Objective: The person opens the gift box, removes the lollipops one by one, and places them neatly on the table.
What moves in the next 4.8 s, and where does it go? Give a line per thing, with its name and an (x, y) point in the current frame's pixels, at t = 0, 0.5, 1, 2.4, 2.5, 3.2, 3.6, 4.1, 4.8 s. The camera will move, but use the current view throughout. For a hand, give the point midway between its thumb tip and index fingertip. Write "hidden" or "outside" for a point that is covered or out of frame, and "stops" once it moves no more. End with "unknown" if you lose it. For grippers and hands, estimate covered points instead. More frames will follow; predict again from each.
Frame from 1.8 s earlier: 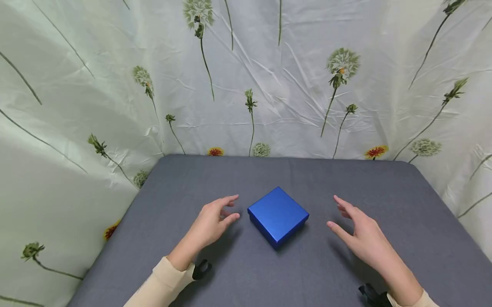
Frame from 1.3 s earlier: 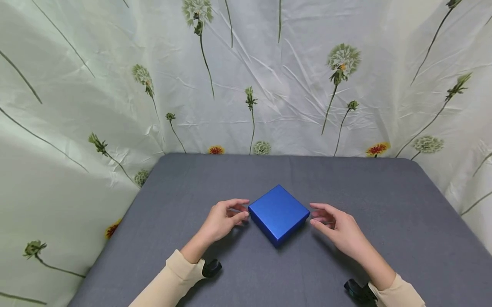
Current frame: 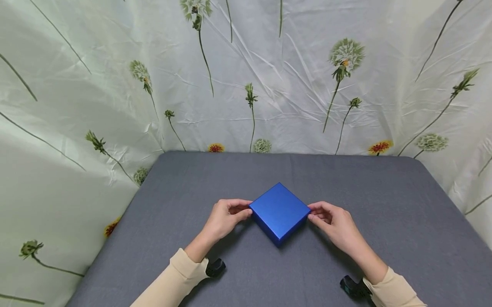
blue gift box lid: (280, 210) (281, 208) (280, 204) (252, 196) (250, 196) (237, 192) (230, 193) (221, 201) (210, 214)
left hand: (251, 210) (252, 208) (251, 204) (216, 192) (214, 192) (200, 192) (192, 196) (184, 201) (175, 212)
right hand: (307, 214) (308, 212) (309, 207) (286, 198) (285, 198) (271, 202) (264, 202) (255, 207) (242, 218)

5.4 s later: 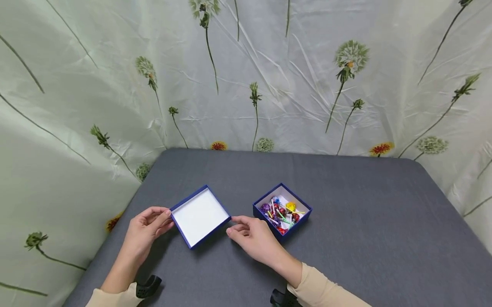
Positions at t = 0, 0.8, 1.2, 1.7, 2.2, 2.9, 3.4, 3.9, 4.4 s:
left hand: (168, 213) (166, 215) (165, 215) (165, 216) (166, 213) (190, 202) (216, 205) (236, 207) (248, 208)
right hand: (226, 226) (218, 228) (218, 228) (219, 229) (220, 231) (233, 227) (255, 218) (277, 202) (287, 193)

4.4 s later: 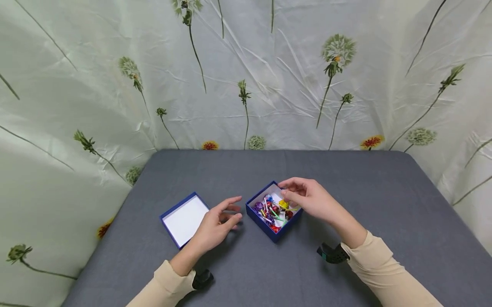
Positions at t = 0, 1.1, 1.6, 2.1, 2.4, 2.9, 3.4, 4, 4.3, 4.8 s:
purple lollipop with white stick: hidden hidden hidden hidden hidden (269, 215) (270, 213) (272, 210) (272, 206) (274, 202)
right hand: (278, 191) (271, 188) (266, 196) (263, 200) (264, 202) (272, 204) (274, 203) (277, 198) (282, 198) (290, 200)

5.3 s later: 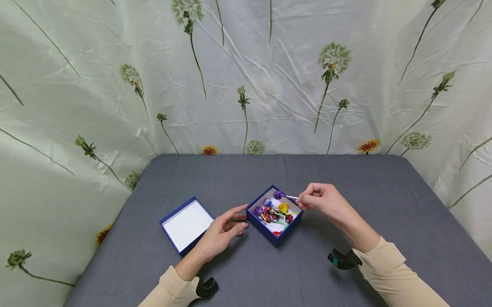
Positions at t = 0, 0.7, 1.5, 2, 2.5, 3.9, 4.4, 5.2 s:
purple lollipop with white stick: (282, 196) (309, 189) (328, 199) (326, 201) (324, 203) (322, 214) stops
right hand: (300, 201) (322, 202) (336, 210) (330, 220) (324, 223) (326, 225) (326, 219) (317, 208)

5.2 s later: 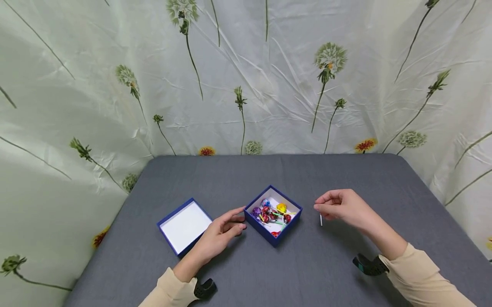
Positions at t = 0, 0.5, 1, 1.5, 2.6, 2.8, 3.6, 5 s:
red lollipop with green stick: (266, 211) (266, 211) (266, 211) (266, 211) (266, 211) (266, 211) (269, 210) (281, 198)
right hand: (314, 208) (301, 203) (291, 202) (282, 206) (279, 217) (280, 218) (282, 211) (296, 200)

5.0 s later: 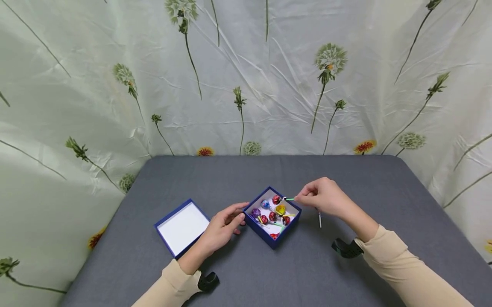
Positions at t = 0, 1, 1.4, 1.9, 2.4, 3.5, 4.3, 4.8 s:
red lollipop with green stick: (281, 200) (298, 187) (313, 186) (326, 190) (332, 199) (330, 210) stops
right hand: (296, 202) (312, 198) (324, 199) (337, 204) (343, 210) (336, 231) stops

